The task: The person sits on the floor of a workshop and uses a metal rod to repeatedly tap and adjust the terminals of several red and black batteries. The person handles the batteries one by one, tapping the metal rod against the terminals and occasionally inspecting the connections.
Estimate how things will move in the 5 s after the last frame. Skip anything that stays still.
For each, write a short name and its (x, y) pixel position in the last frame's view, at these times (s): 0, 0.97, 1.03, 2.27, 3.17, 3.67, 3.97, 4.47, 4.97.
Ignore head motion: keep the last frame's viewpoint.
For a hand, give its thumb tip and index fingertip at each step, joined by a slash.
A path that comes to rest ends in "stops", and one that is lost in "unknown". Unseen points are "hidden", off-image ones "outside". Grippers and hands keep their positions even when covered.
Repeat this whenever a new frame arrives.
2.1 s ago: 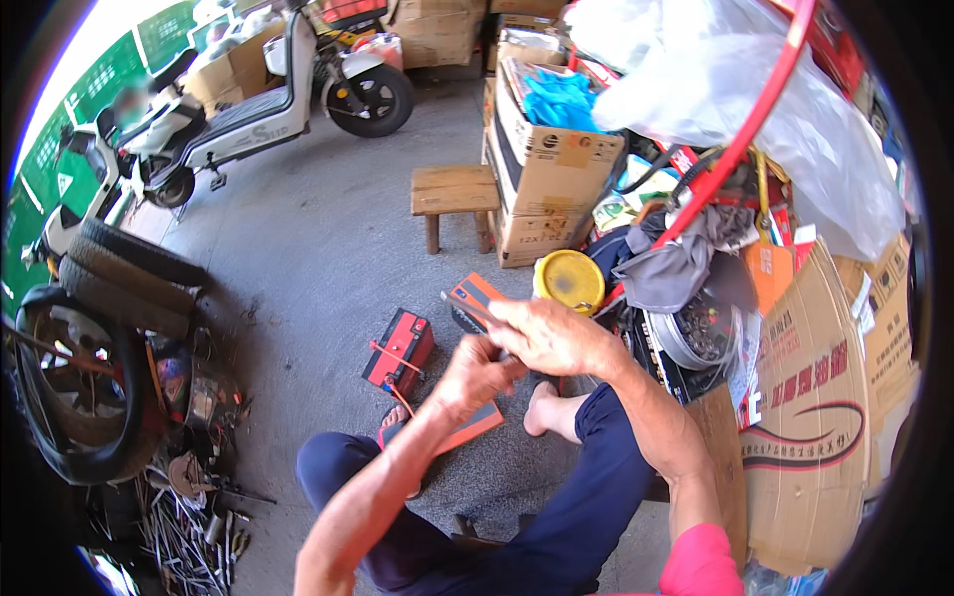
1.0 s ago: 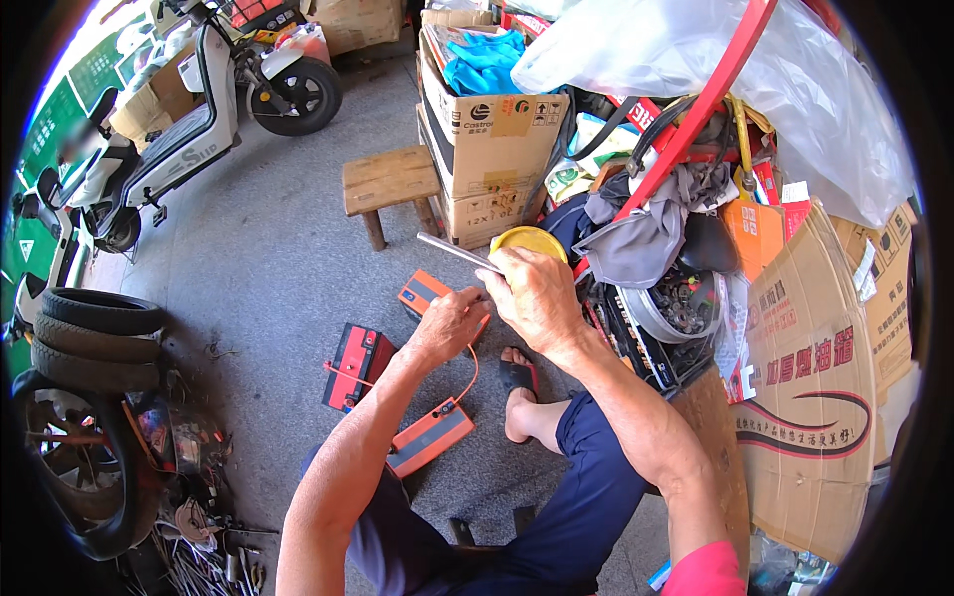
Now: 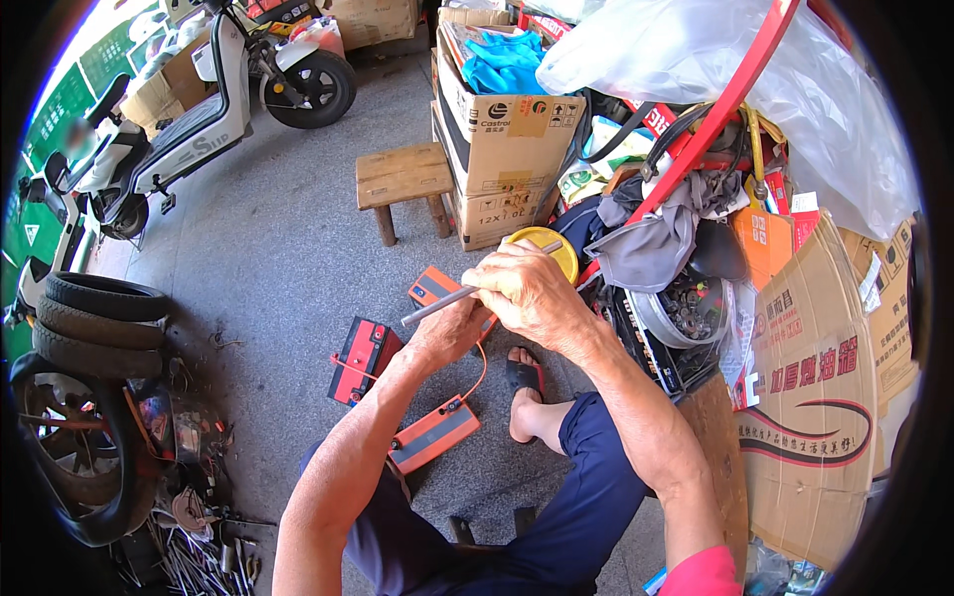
metal T-handle socket wrench: (468, 291) (470, 258) (468, 267) (469, 263) (478, 254) (474, 258) (483, 263) (468, 261) (462, 274)
left hand: (491, 308)/(486, 302) (494, 300)/(485, 300) (493, 300)/(484, 300) (491, 278)/(485, 274) (491, 283)/(482, 282) (489, 285)/(482, 287) (491, 286)/(486, 279) (480, 282)/(480, 273) (489, 285)/(489, 276)
right hand: (478, 289)/(470, 279) (486, 267)/(483, 259) (484, 271)/(476, 260) (497, 265)/(487, 241) (494, 263)/(495, 251) (484, 259)/(505, 253) (491, 255)/(509, 261) (479, 275)/(495, 260) (475, 255)/(497, 256)

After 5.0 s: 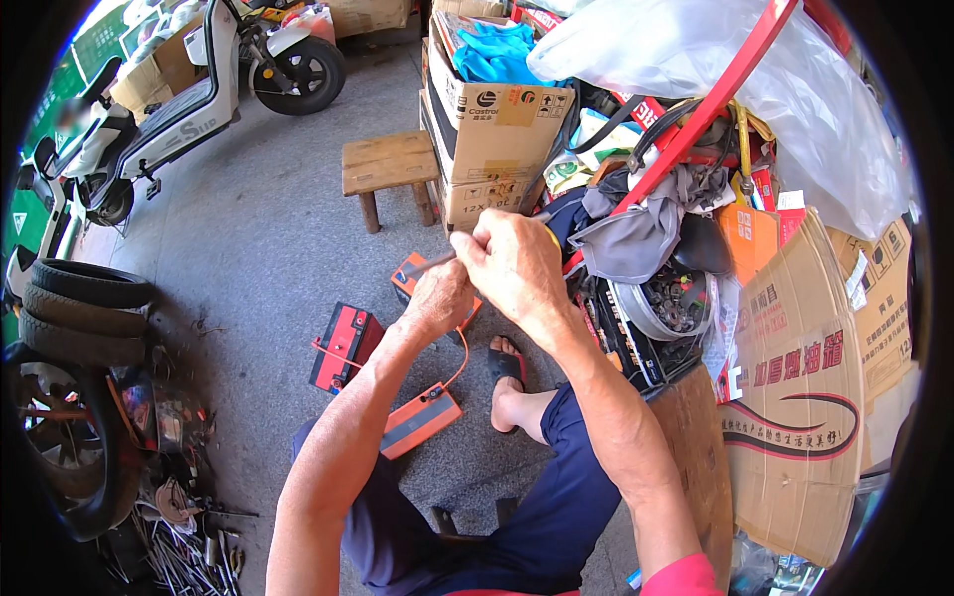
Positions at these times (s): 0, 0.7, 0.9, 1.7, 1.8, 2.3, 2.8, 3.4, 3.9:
metal T-handle socket wrench: (450, 258) (467, 239) (458, 240) (469, 265) (468, 267) (446, 264) (442, 262) (449, 264) (431, 315)
left hand: (476, 270)/(477, 262) (476, 263)/(469, 261) (472, 265)/(466, 262) (478, 280)/(473, 273) (479, 279)/(474, 274) (472, 283)/(474, 264) (476, 286)/(475, 259) (436, 287)/(422, 287) (316, 372)/(307, 370)
right hand: (464, 238)/(485, 240) (481, 227)/(501, 233) (471, 243)/(477, 223) (484, 259)/(478, 251) (484, 255)/(486, 254) (460, 253)/(460, 236) (457, 247)/(462, 237) (460, 226)/(478, 229) (449, 266)/(471, 281)

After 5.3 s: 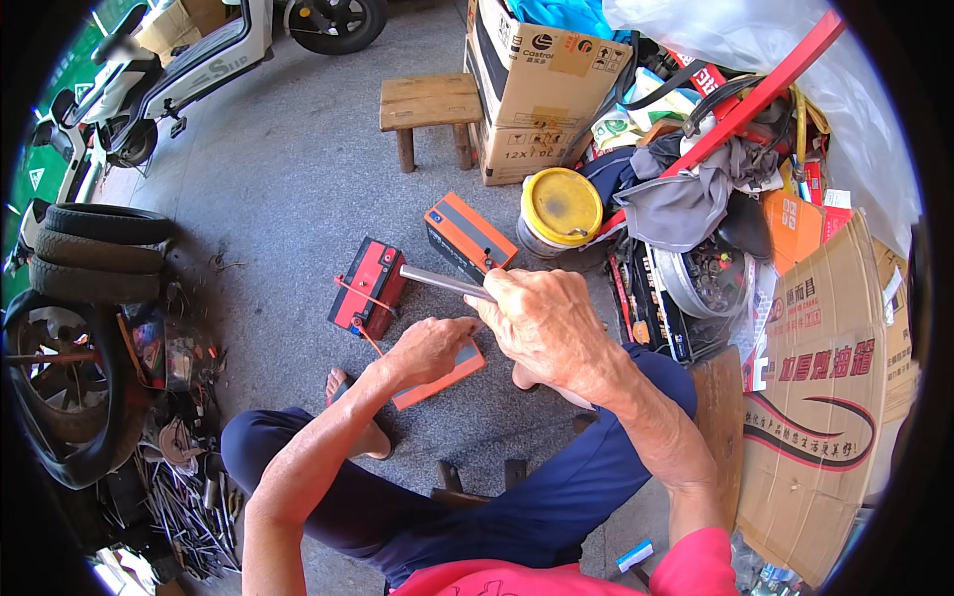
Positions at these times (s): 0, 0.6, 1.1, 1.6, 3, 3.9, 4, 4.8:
metal T-handle socket wrench: (474, 292) (446, 306) (476, 306) (499, 345) (488, 333) (512, 295) (515, 307) (543, 278)
left hand: (467, 342)/(471, 332) (473, 339)/(460, 330) (483, 334)/(473, 333) (478, 361)/(482, 344) (472, 340)/(471, 321) (418, 322)/(409, 319) (379, 304)/(375, 302) (371, 291)/(371, 308)
right hand: (482, 303)/(501, 300) (464, 320)/(477, 304) (476, 290)/(488, 286) (449, 370)/(460, 339) (451, 352)/(427, 280) (492, 298)/(509, 337) (520, 263)/(527, 311) (513, 270)/(510, 304)

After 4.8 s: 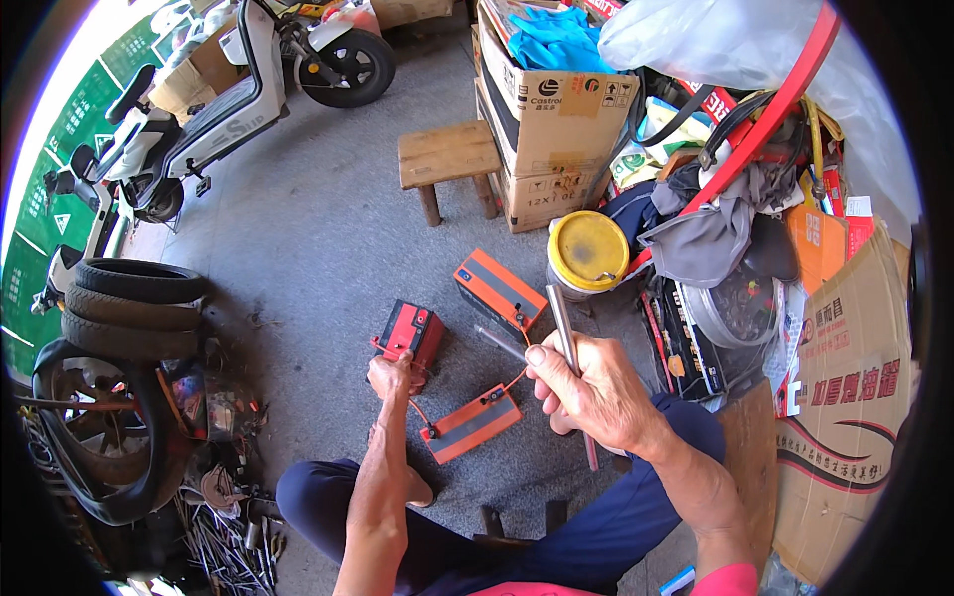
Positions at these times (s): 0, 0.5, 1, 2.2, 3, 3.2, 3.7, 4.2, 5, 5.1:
metal T-handle socket wrench: (566, 352) (575, 335) (573, 363) (557, 363) (570, 337) (580, 329) (566, 338) (540, 354) stops
red battery cable with ring terminals: (386, 350) (365, 344) (330, 315) (480, 386) (478, 387) (478, 385) (485, 402) (403, 342) (452, 333) (457, 340)
left hand: (407, 350)/(409, 366) (379, 347)/(381, 352) (327, 316)/(346, 322) (463, 395)/(492, 390) (423, 362)/(476, 378) (424, 366)/(472, 380) (477, 441)/(484, 435) (427, 377)/(440, 367) (463, 370)/(487, 375) (470, 378)/(493, 384)
right hand: (536, 350)/(537, 377) (545, 330)/(545, 360) (534, 367)/(547, 390) (529, 368)/(529, 362) (553, 335)/(562, 358) (554, 331)/(569, 354) (540, 341)/(554, 362) (515, 367)/(540, 386) (524, 363)/(530, 372) (524, 363)/(530, 372)

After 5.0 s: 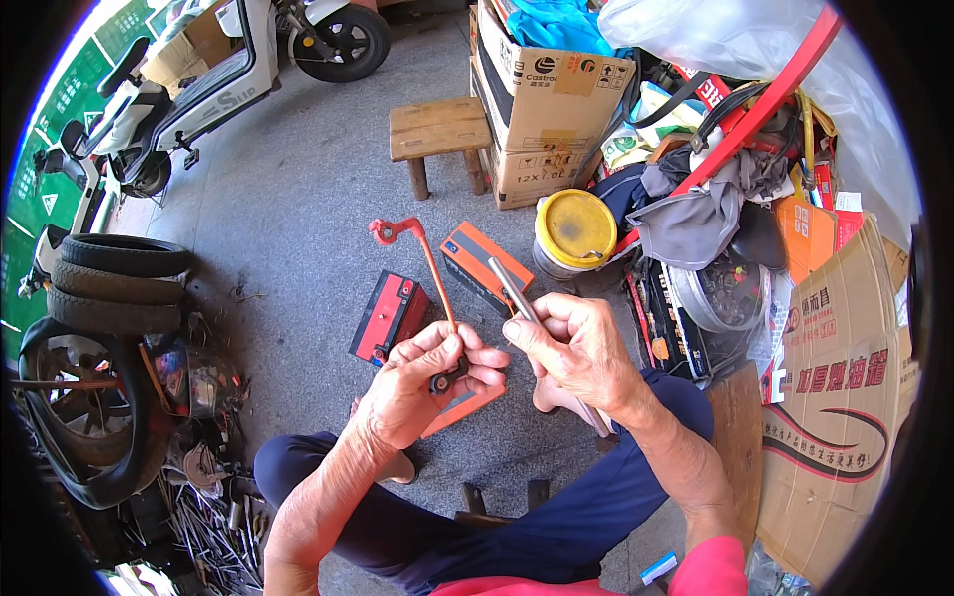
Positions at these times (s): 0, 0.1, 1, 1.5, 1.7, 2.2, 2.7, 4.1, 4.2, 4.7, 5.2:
metal T-handle socket wrench: (529, 314) (527, 315) (530, 313) (535, 308) (511, 337) (451, 384) (442, 392) (505, 496) (499, 481) stops
red battery cable with ring terminals: (441, 292) (446, 298) (408, 282) (368, 256) (340, 240) (276, 244) (288, 245) (300, 250) (299, 251) (299, 253) (309, 256)
left hand: (450, 333)/(474, 340) (457, 341)/(480, 349) (420, 311)/(433, 317) (369, 272)/(376, 282) (345, 262)/(354, 264) (294, 269)/(305, 269) (304, 270)/(313, 271) (312, 276)/(323, 274) (312, 277)/(323, 274) (312, 278)/(323, 277) (320, 277)/(332, 278)
right hand: (512, 328)/(517, 339) (512, 328)/(517, 339) (515, 322)/(525, 340) (521, 312)/(525, 329) (493, 327)/(495, 334) (451, 373)/(448, 368) (470, 386)/(460, 391) (535, 480)/(527, 494) (527, 477)/(519, 488) (534, 471)/(519, 486) (520, 491)/(550, 460)

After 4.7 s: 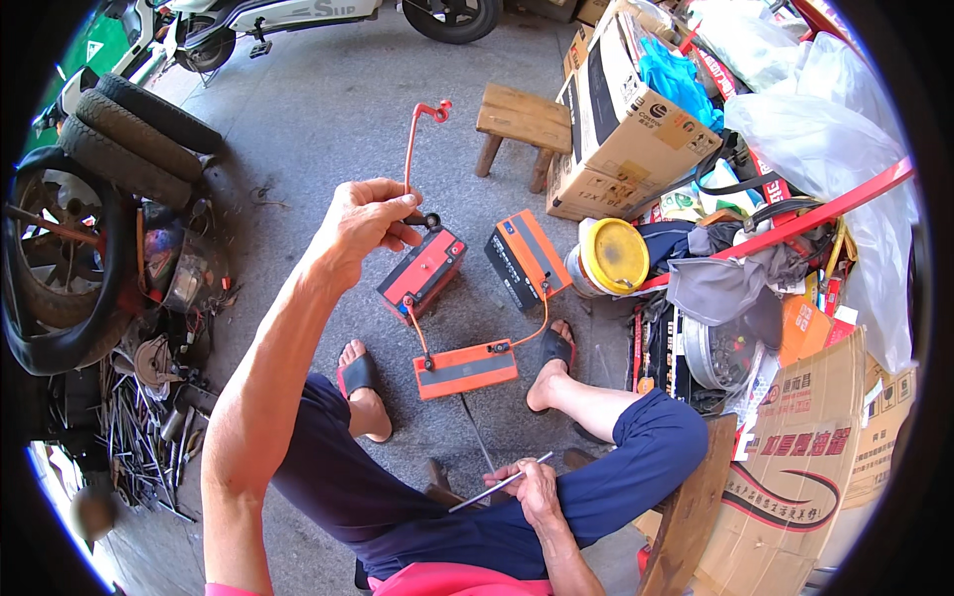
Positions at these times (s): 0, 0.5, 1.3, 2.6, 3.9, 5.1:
metal T-handle socket wrench: (487, 459) (478, 461) (510, 428) stops
red battery cable with ring terminals: (408, 165) (418, 173) (400, 176) (425, 182) (499, 200) (504, 208)
left hand: (415, 194)/(419, 200) (426, 197)/(428, 204) (408, 201)/(412, 208) (439, 222)/(445, 226) (495, 248)/(505, 246) (497, 244)/(508, 250)
right hand: (524, 460)/(505, 472) (501, 478)/(536, 455) (460, 348)/(462, 359) (521, 283)/(522, 283) (516, 280)/(515, 272) (515, 266)/(517, 256)

